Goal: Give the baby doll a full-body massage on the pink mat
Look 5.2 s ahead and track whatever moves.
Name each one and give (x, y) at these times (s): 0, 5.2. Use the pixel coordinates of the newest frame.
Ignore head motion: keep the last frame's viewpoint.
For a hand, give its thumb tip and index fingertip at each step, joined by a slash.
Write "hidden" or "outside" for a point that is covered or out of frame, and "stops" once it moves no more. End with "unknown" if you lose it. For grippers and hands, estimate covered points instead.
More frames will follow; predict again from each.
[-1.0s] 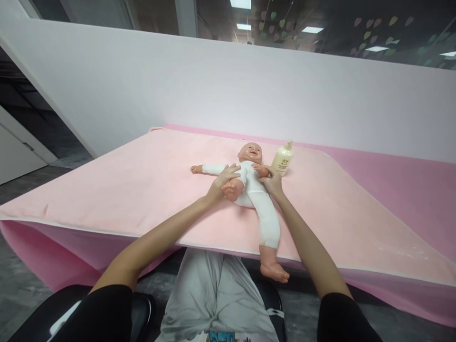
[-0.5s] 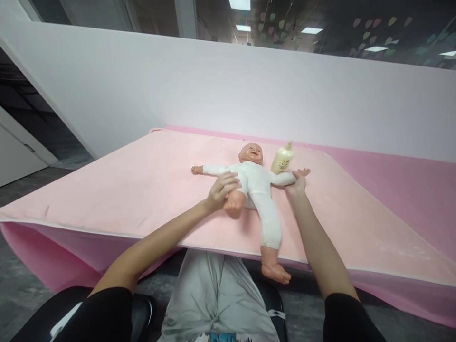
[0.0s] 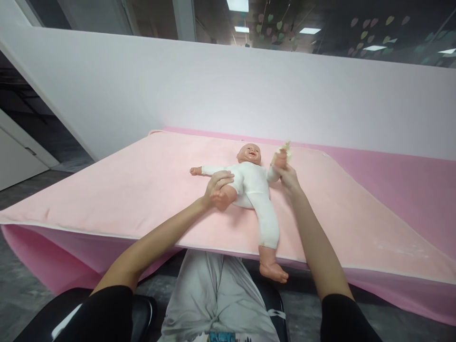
right hand: (272, 168)/(274, 161) (288, 167)/(293, 165)

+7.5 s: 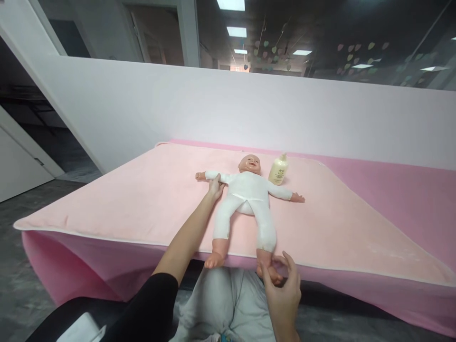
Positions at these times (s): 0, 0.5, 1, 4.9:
left hand: (220, 174)/(220, 172) (213, 173)/(207, 170) (236, 180)/(236, 169) (235, 180)/(238, 168)
right hand: (263, 263)/(280, 252) (275, 262)/(291, 252) (256, 189)/(258, 180) (262, 200)/(265, 196)

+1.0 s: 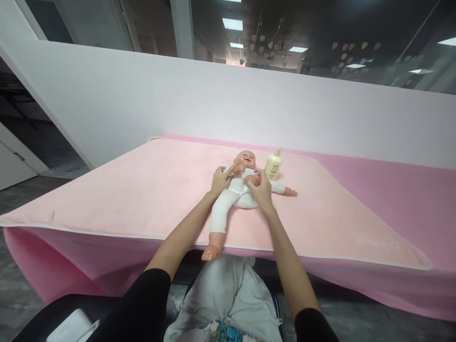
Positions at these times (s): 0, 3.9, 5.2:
left hand: (231, 177)/(231, 165) (230, 176)/(233, 164) (212, 170)/(208, 167)
right hand: (251, 184)/(253, 176) (256, 194)/(259, 191) (268, 239)/(272, 233)

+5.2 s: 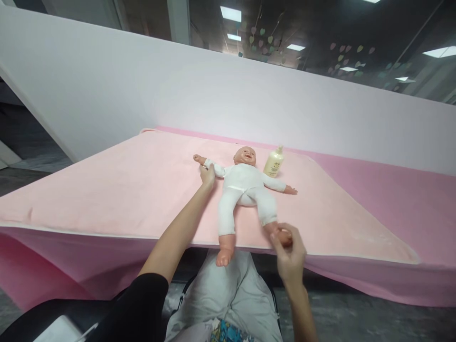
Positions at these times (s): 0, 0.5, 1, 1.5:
left hand: (211, 165)/(207, 161) (225, 167)/(221, 158) (235, 173)/(235, 164) (209, 165)/(211, 163)
right hand: (274, 236)/(278, 231) (269, 227)/(273, 219) (253, 181)/(255, 179) (289, 251)/(291, 248)

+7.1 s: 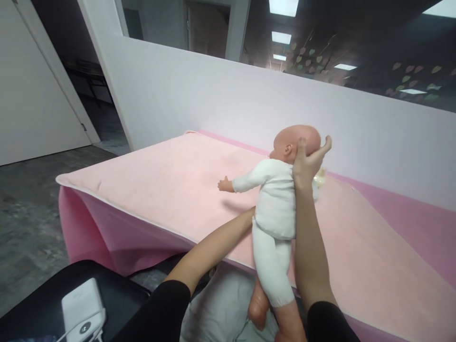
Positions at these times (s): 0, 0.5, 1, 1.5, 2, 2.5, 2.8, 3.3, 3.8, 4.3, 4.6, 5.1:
baby doll with white cloth body: (276, 199) (273, 202) (267, 205) (267, 201) (269, 201) (274, 197) stops
right hand: (302, 140)/(327, 136) (284, 161)/(293, 166) (279, 166)/(286, 171) (276, 185)/(277, 182) (284, 195)/(286, 193) (293, 193)/(291, 196) (278, 210)/(278, 206) (280, 208)/(281, 210) (282, 204)/(278, 205) (277, 199)/(275, 197) stops

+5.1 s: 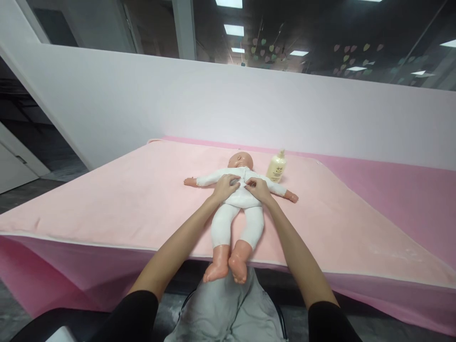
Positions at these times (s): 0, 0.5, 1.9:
right hand: (246, 186)/(245, 186) (250, 184)/(247, 181) (249, 175)/(245, 169)

